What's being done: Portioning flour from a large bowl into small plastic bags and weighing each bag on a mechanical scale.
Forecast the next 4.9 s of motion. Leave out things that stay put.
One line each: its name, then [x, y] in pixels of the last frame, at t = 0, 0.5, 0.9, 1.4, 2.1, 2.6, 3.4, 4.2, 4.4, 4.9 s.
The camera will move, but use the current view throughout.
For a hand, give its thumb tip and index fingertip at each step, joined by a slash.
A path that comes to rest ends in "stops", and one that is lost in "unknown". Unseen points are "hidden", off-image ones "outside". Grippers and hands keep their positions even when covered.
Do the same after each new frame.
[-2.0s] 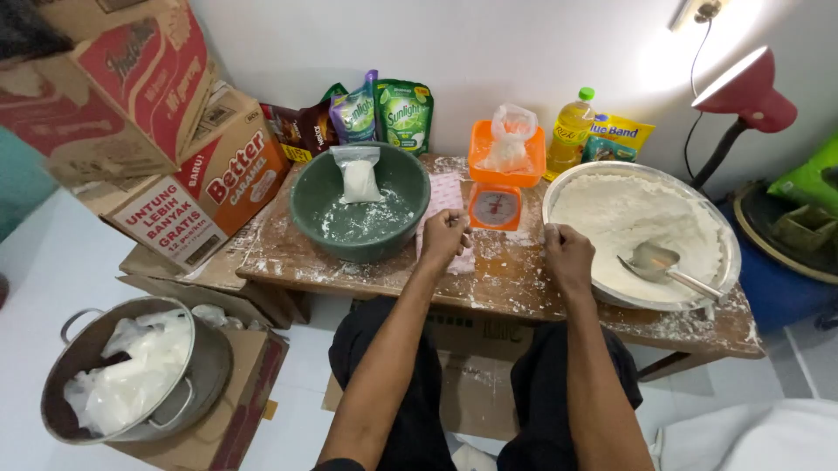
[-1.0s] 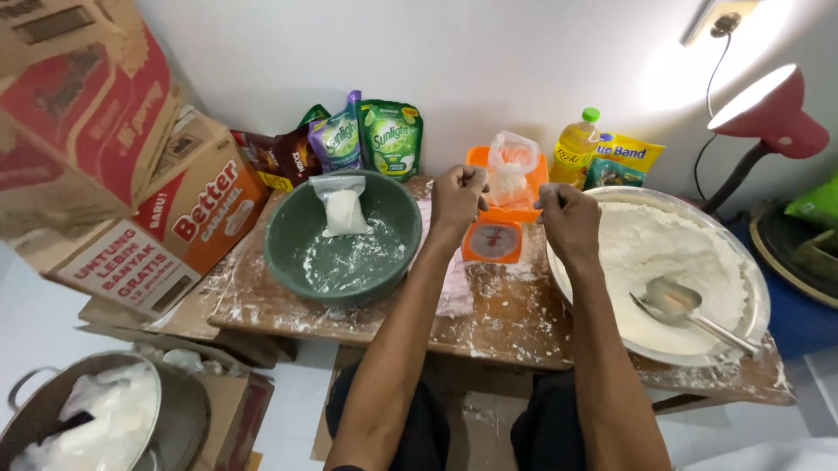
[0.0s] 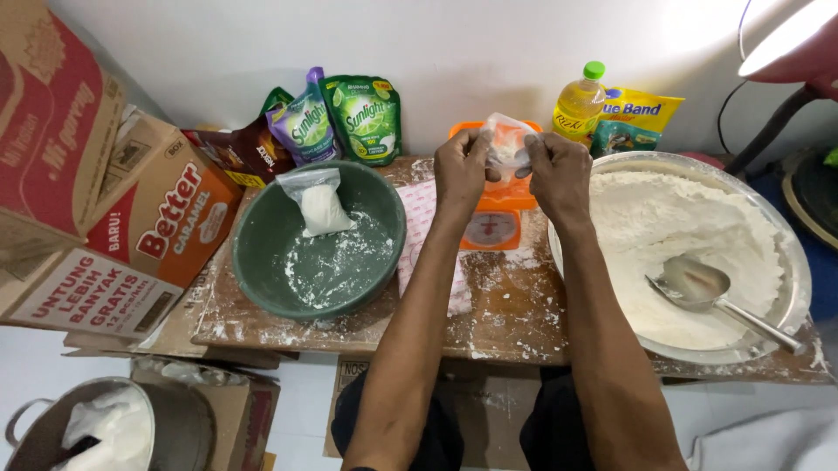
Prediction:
small clear plastic bag of flour: [505, 145] [537, 133] [599, 175] [674, 252] [701, 275] [695, 268] [689, 271] [709, 276] [703, 296] [702, 296]
metal scoop: [703, 288] [703, 288] [703, 288] [703, 288] [699, 293] [751, 309] [715, 300] [827, 325] [782, 320] [761, 300]
left hand: [487, 134]/[495, 142] [516, 122]/[523, 124] [588, 154]/[590, 164] [678, 243]/[674, 218] [729, 252]/[723, 264] [721, 246]/[717, 258] [720, 250]/[714, 261] [734, 259]/[724, 271] [734, 272]/[726, 280] [730, 275]/[723, 282]
right hand: [529, 137]/[527, 166] [577, 127]/[563, 143] [657, 160]/[637, 185] [743, 250]/[719, 272] [771, 320]/[775, 323] outside/[833, 358] [801, 327]/[786, 336] outside outside outside

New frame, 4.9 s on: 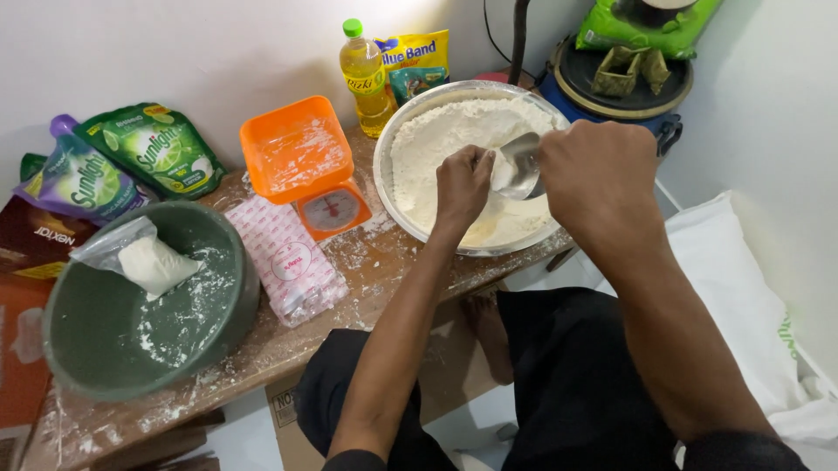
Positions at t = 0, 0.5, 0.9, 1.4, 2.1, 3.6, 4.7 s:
small clear plastic bag of flour: [498, 183] [505, 177] [504, 171] [504, 173] [487, 164] [256, 124] [241, 155]
metal scoop: [522, 166] [572, 160] [527, 187] [518, 187] stops
left hand: [490, 156]/[492, 165] [488, 153]/[491, 160] [491, 146]/[495, 151] [497, 142]/[497, 147] [465, 138]/[462, 138] [218, 109]/[222, 109] [219, 227]/[235, 232]
right hand: [569, 161]/[578, 170] [623, 176]/[613, 192] [565, 184]/[561, 193] [516, 160]/[531, 182] [511, 132]/[507, 159] [270, 95]/[292, 121] [309, 197]/[321, 214]

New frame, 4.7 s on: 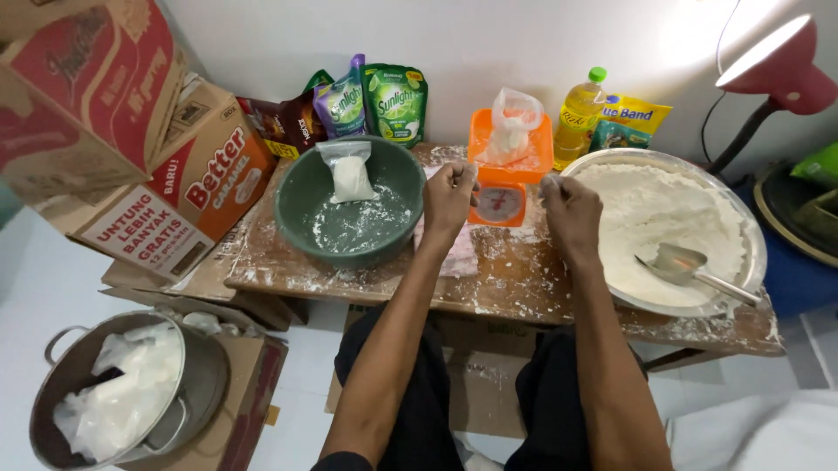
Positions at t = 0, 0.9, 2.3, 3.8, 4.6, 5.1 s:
small clear plastic bag of flour: [511, 127] [511, 127] [519, 109] [671, 165] [716, 250] [717, 237]
metal scoop: [685, 267] [685, 267] [685, 267] [685, 267] [685, 267] [702, 277]
left hand: [473, 170]/[477, 179] [459, 219]/[465, 219] [509, 100]/[504, 99] [657, 139]/[645, 148] [721, 218]/[714, 226] [710, 207]/[707, 218]
right hand: [544, 180]/[540, 198] [543, 225]/[541, 228] [536, 100]/[532, 122] [703, 154]/[683, 181] [739, 240]/[730, 265] [742, 281]/[747, 293]

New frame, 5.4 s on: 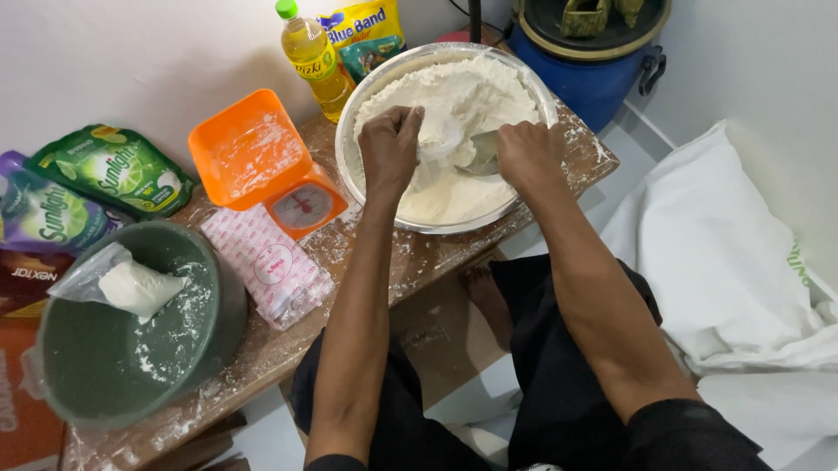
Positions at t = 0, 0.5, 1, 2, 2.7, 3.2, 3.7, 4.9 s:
small clear plastic bag of flour: [436, 139] [442, 144] [454, 150] [454, 148] [454, 149] [454, 148] [447, 137] [301, 107]
metal scoop: [483, 154] [506, 140] [531, 129] [478, 123] [494, 146] [481, 150] stops
left hand: [416, 113]/[424, 123] [422, 118]/[427, 129] [437, 120]/[440, 128] [435, 127]/[440, 133] [433, 123]/[440, 130] [436, 119]/[441, 126] [416, 133]/[404, 101] [225, 97]/[213, 83]
right hand: [513, 146]/[513, 160] [535, 152]/[544, 152] [575, 152]/[587, 151] [489, 90]/[501, 111] [524, 147]/[527, 145] [479, 122]/[494, 147] [460, 117]/[470, 142] [290, 76]/[305, 110]

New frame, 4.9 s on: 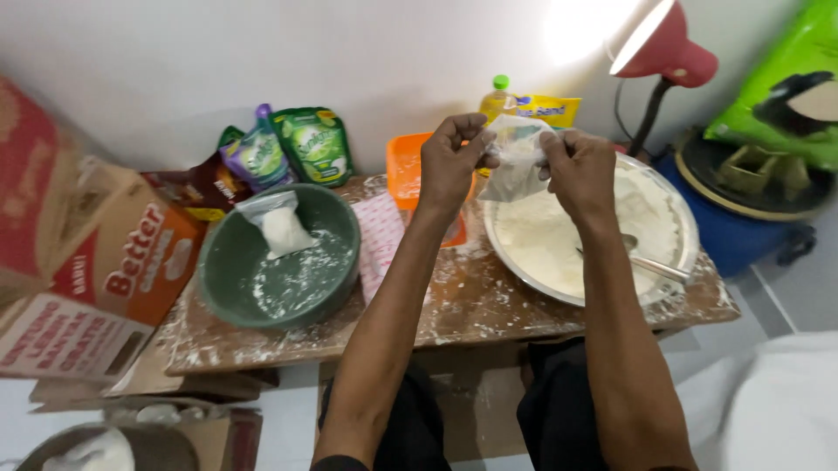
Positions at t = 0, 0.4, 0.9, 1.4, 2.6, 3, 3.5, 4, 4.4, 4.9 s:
small clear plastic bag of flour: [515, 157] [436, 135] [424, 151] [420, 150] [420, 150] [420, 150] [420, 150] [424, 144] [431, 138] [445, 122]
left hand: [488, 131]/[481, 119] [402, 109]/[396, 99] [397, 131]/[393, 124] [373, 149]/[368, 141] [369, 262]/[376, 253] [368, 255]/[375, 249] [377, 163]/[378, 164] [392, 127]/[387, 127] [407, 129]/[413, 129] [417, 111]/[425, 111]
right hand: [546, 135]/[541, 162] [463, 106]/[457, 126] [446, 131]/[442, 147] [456, 145]/[456, 166] [480, 243]/[479, 247] [471, 243]/[472, 241] [447, 175]/[451, 191] [442, 125]/[445, 145] [441, 130]/[440, 147] [461, 114]/[457, 131]

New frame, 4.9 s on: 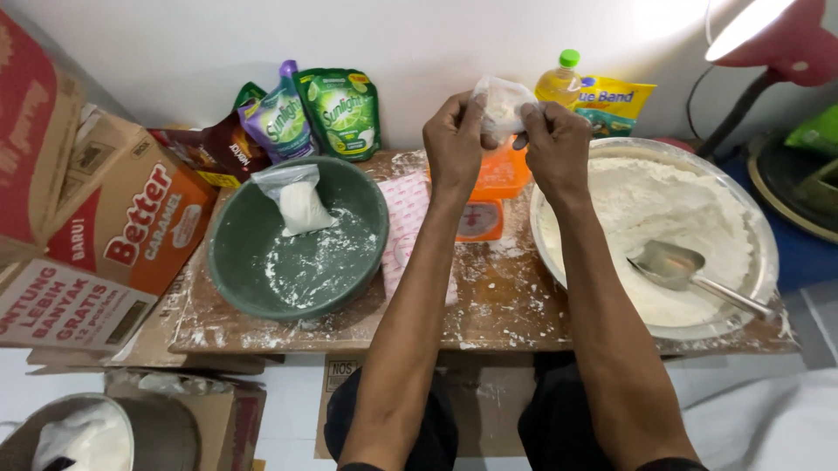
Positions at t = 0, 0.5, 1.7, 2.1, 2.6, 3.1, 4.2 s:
small clear plastic bag of flour: [503, 110] [585, 141] [667, 259] [664, 257] [663, 253] [666, 260] [671, 275]
metal scoop: [676, 267] [676, 267] [676, 267] [678, 277] [713, 298] [686, 285] [736, 276]
left hand: [480, 99]/[488, 99] [576, 113]/[583, 122] [699, 235]/[695, 238] [697, 232]/[694, 235] [692, 232]/[689, 235] [692, 235]/[688, 238] [712, 246]/[702, 260]
right hand: [531, 106]/[523, 126] [638, 123]/[618, 150] [747, 276]/[748, 289] [741, 297]/[728, 306] [808, 313]/[791, 323] [770, 301]/[753, 309] outside

